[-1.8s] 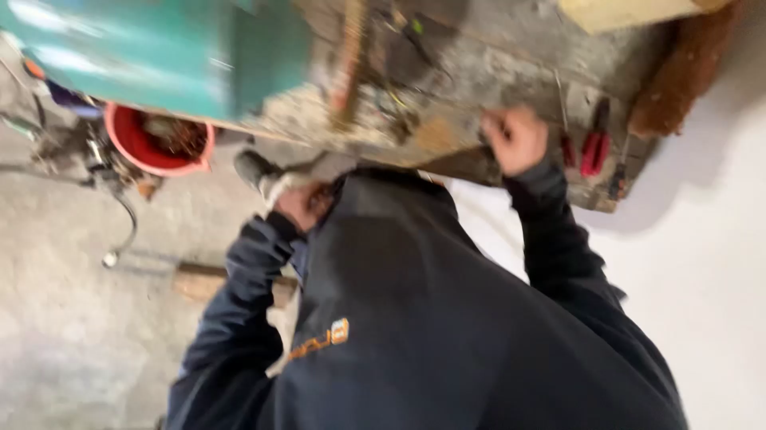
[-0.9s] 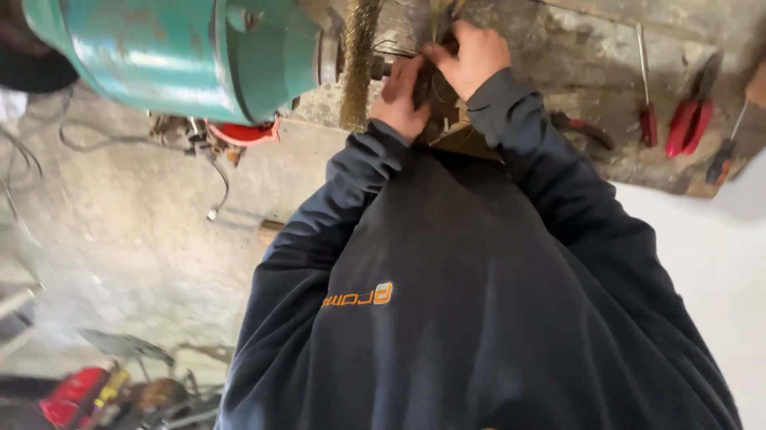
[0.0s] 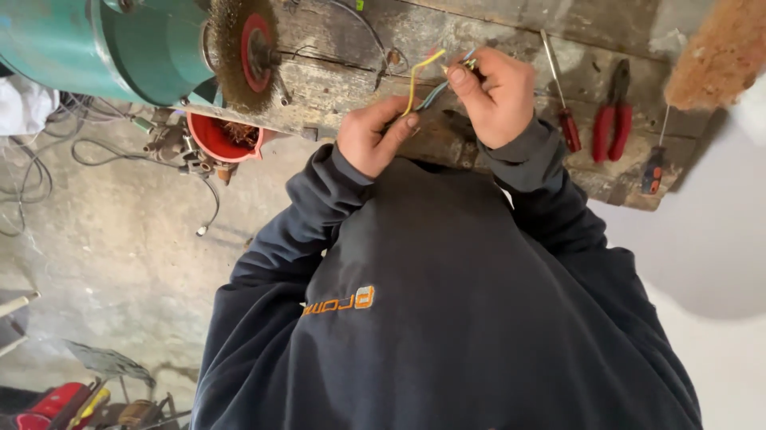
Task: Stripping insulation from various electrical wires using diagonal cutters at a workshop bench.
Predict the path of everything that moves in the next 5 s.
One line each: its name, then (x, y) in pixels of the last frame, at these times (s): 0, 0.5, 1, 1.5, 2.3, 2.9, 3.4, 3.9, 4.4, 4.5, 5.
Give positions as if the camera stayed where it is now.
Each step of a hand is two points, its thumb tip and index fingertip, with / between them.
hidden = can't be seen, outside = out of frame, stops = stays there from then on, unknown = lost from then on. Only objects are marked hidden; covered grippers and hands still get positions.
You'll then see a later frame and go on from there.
white plastic connector with coloured wires: (414, 107) (362, 117) (417, 131) (419, 143) (392, 169) (402, 174) (338, 169) (322, 163) (397, 158) (413, 151) (420, 167)
red and black diagonal cutters: (500, 136) (500, 136) (500, 136) (500, 136) (500, 136) (500, 136) (500, 136) (500, 136) (493, 154) (491, 149) (488, 170)
small yellowish scrap of tape: (469, 64) (504, 68) (485, 33) (485, 33) (485, 33) (485, 33) hidden hidden hidden hidden hidden
yellow wire: (415, 74) (359, 71) (408, 98) (418, 116) (411, 171) (395, 152) (408, 164) (411, 184) (397, 146) (415, 149) (422, 165)
red wire: (432, 55) (433, 69) (433, 82) (450, 90) (401, 144) (404, 129) (407, 116) (404, 125) (418, 110) (446, 119) (463, 128)
green wire: (431, 96) (431, 102) (432, 108) (448, 121) (440, 177) (424, 147) (436, 151) (438, 172) (443, 170) (444, 170) (450, 168)
blue-grey wire: (438, 90) (390, 78) (442, 84) (462, 108) (426, 137) (444, 142) (441, 156) (453, 170) (409, 141) (432, 137) (444, 144)
left hand: (413, 121)/(416, 102) (361, 127)/(366, 121) (418, 144)/(427, 121) (425, 155)/(441, 122) (394, 184)/(408, 167) (418, 184)/(422, 167) (404, 172)/(417, 147) (388, 179)/(416, 154) (414, 163)/(413, 165) (421, 159)/(417, 177) (433, 170)/(452, 142)
right hand: (454, 75)/(458, 75) (507, 82)/(515, 73) (448, 91)/(451, 76) (486, 79)/(470, 90) (618, 84)/(581, 98) (466, 129)/(461, 134) (467, 149)/(464, 150) (467, 179)/(476, 172) (483, 169)/(506, 131) (484, 168)/(502, 133) (482, 180)/(486, 157)

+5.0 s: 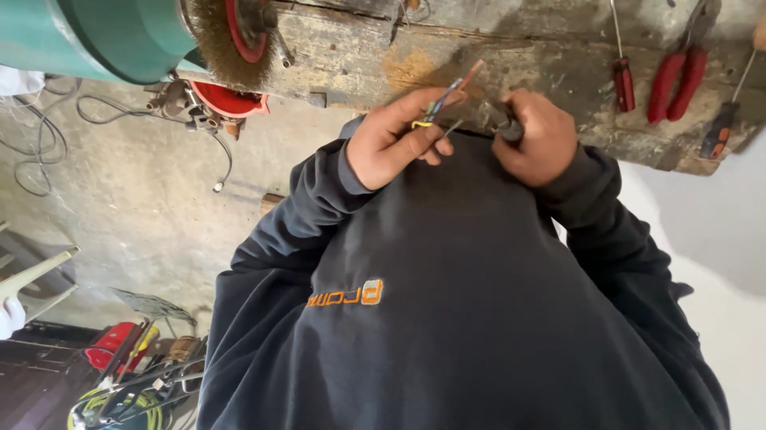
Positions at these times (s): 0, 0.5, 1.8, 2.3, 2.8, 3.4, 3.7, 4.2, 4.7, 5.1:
white plastic connector with coloured wires: (424, 122) (411, 109) (430, 122) (416, 156) (413, 155) (453, 152) (447, 156) (444, 146) (423, 165) (422, 177)
red and black diagonal cutters: (505, 122) (478, 109) (479, 115) (491, 105) (495, 100) (511, 77) stops
yellow wire: (420, 124) (389, 76) (516, 60) (587, 154) (560, 140) (398, 75) (424, 69) (463, 71) (506, 72) (506, 72)
red wire: (469, 76) hidden (484, 62) (544, 117) (489, 78) (455, 107) (408, 102) (523, 85) (550, 104) (566, 116)
green wire: (452, 128) (405, 44) hidden (523, 125) (489, 87) (447, 112) (449, 125) (451, 147) (453, 166) (459, 172)
blue-grey wire: (445, 98) (417, 60) (483, 95) (557, 176) (551, 150) hidden hidden hidden hidden hidden
left hand: (432, 132)/(456, 95) (415, 97)/(403, 31) (436, 135)/(408, 32) (419, 185)/(443, 127) (404, 185)/(446, 116) (479, 189)/(428, 136) (467, 189)/(418, 138) (429, 172)/(456, 106) (440, 188)/(440, 144) (439, 196)/(436, 154)
right hand: (498, 133)/(504, 106) (481, 129)/(476, 83) (480, 122)/(479, 79) (461, 127)/(487, 79) (498, 123)/(509, 84) (457, 136)/(472, 92) (447, 147)/(446, 114) (474, 130)/(474, 118) (451, 183)/(464, 163) (459, 189)/(474, 166)

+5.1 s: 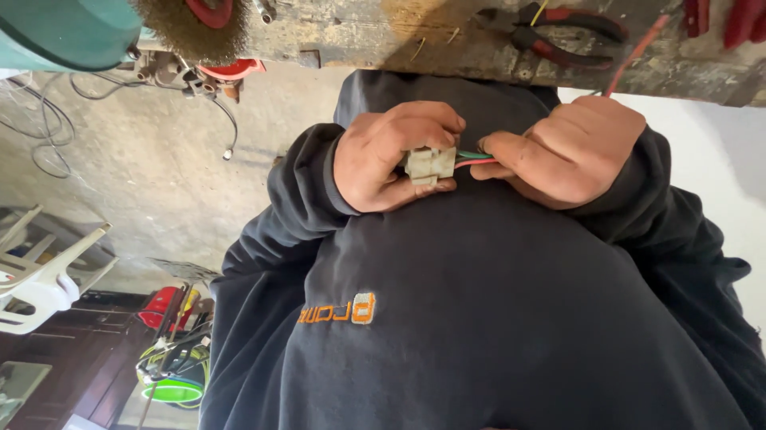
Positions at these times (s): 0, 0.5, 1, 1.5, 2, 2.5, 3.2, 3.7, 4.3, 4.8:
white plastic connector with coloured wires: (430, 164) (418, 125) (441, 156) (452, 158) (413, 133) (408, 142) (408, 104) (428, 114) (445, 121) (429, 134)
red wire: (622, 69) (479, 123) (568, 52) (590, 51) (481, 121) (466, 110) (464, 100) (483, 94) (501, 112) (508, 32)
green wire: (475, 154) (465, 118) (471, 134) (478, 152) hidden hidden (475, 87) (480, 105) hidden hidden
blue-grey wire: hidden hidden hidden hidden (493, 122) (472, 115) (459, 113) (470, 135) (491, 137) (482, 100)
left hand: (451, 184)/(443, 139) (439, 143)/(433, 101) (462, 166)/(461, 124) (466, 164)/(470, 124) (417, 159)/(445, 127) (386, 130)/(444, 141) (431, 102)/(434, 86) (457, 129)/(434, 77) (470, 139)/(450, 90) (456, 149)/(448, 90)
right hand: (476, 173)/(494, 144) (507, 109)/(491, 88) (468, 163)/(495, 151) (484, 179)/(498, 157) (523, 127)/(543, 94) (498, 114)/(497, 85) (512, 112)/(481, 98) (467, 139)/(487, 127) (506, 149)/(523, 141) (464, 118)/(473, 91)

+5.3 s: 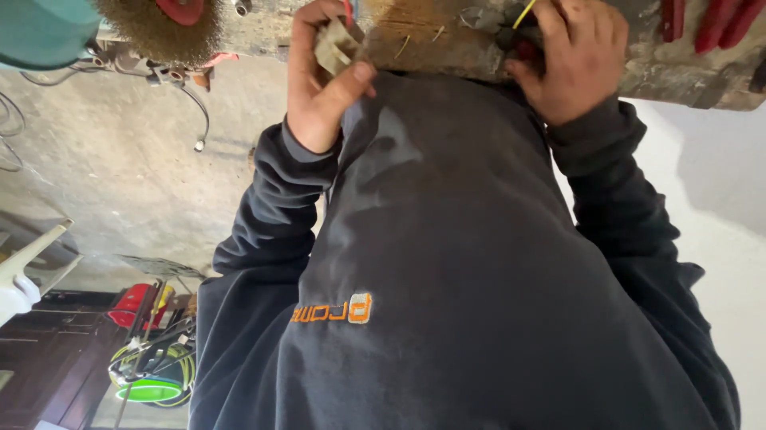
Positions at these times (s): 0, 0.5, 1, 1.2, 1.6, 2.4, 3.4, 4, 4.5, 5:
white plastic connector with coloured wires: (339, 48) (398, 61) (401, 71) (401, 68) (416, 76) (421, 62) hidden (421, 61) (403, 56) (427, 71)
red and black diagonal cutters: (522, 43) (527, 67) (459, 63) (460, 69) (464, 76) (462, 70) (471, 67) (467, 64) (470, 62) (475, 73)
red wire: (348, 10) (443, 11) (463, 15) (469, 18) (483, 20) (483, 6) outside stops
green wire: hidden (432, 18) (449, 19) (457, 23) (463, 17) (469, 4) (474, 0) hidden hidden hidden
blue-grey wire: (479, 51) outside outside outside (469, 0) hidden (456, 4) (468, 18) outside (473, 12)
left hand: (366, 70)/(340, 18) (421, 72)/(400, 14) (405, 77)/(403, 29) (406, 71)/(408, 33) (409, 61)/(422, 31) (413, 72)/(431, 27) (423, 55)/(455, 33) (409, 71)/(436, 18) (426, 65)/(407, 14) (421, 68)/(440, 34)
right hand: (523, 65)/(542, 7) (520, 107)/(507, 64) (482, 84)/(468, 16) (483, 89)/(477, 9) (477, 92)/(463, 34) (435, 96)/(440, 69) (460, 95)/(467, 62) (444, 90)/(456, 57) (462, 85)/(471, 37) (458, 87)/(472, 48)

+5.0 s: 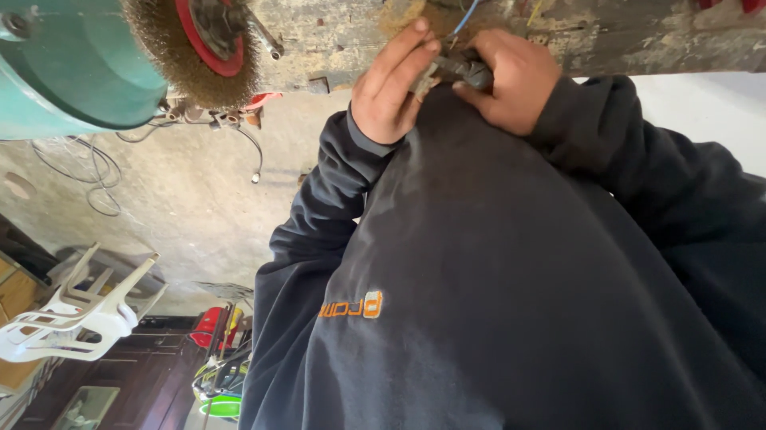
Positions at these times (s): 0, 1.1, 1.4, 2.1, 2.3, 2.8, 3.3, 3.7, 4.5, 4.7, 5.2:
white plastic connector with coloured wires: (426, 79) (287, 99) hidden hidden hidden hidden hidden hidden hidden hidden hidden
red and black diagonal cutters: (472, 73) outside outside outside outside (450, 17) (504, 1) outside outside outside (496, 58)
green wire: hidden hidden hidden hidden hidden outside outside outside (465, 61) (394, 95) (421, 69)
blue-grey wire: (466, 17) hidden hidden hidden hidden hidden outside stops
left hand: (422, 77)/(431, 43) (274, 97)/(279, 94) (274, 79)/(282, 82) (349, 50)/(339, 56) (432, 87)/(421, 86) (356, 120)/(355, 110) outside (390, 3)/outside (385, 120)/(396, 97) (337, 119)/(345, 97) (389, 70)/(398, 54)
right hand: (461, 88)/(468, 50) outside outside unknown

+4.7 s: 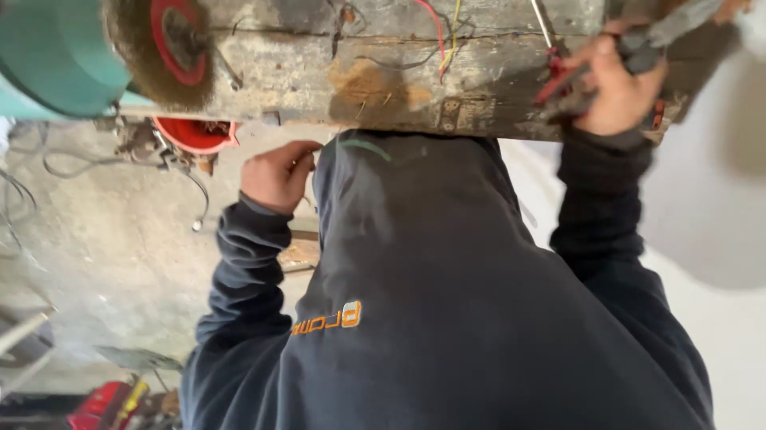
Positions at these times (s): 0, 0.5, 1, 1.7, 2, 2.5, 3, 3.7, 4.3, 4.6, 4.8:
red and black diagonal cutters: (634, 53) (439, 126) (450, 106) (465, 168) (469, 177) (472, 180) (480, 165) (501, 102) (445, 134) (447, 137) (445, 142)
green wire: (363, 146) (389, 122) (405, 153) (433, 206) (422, 201) (420, 170) (449, 154) (378, 109) (432, 122) (434, 137) (427, 127)
left hand: (315, 158)/(324, 142) (368, 118)/(375, 108) (392, 146)/(399, 122) (425, 189)/(440, 190) (421, 201)/(436, 198) (421, 184)/(431, 180) (428, 181)/(436, 154) (407, 113)/(415, 103) (414, 148)/(413, 147) (418, 156)/(413, 159) (419, 159)/(426, 161)
right hand: (599, 46)/(599, 32) (414, 141)/(413, 127) (421, 123)/(435, 81) (442, 190)/(431, 154) (431, 194)/(433, 162) (425, 188)/(432, 168) (434, 178)/(438, 160) (467, 148)/(466, 121) (464, 148)/(444, 109) (463, 145)/(444, 108) (458, 150)/(440, 113)

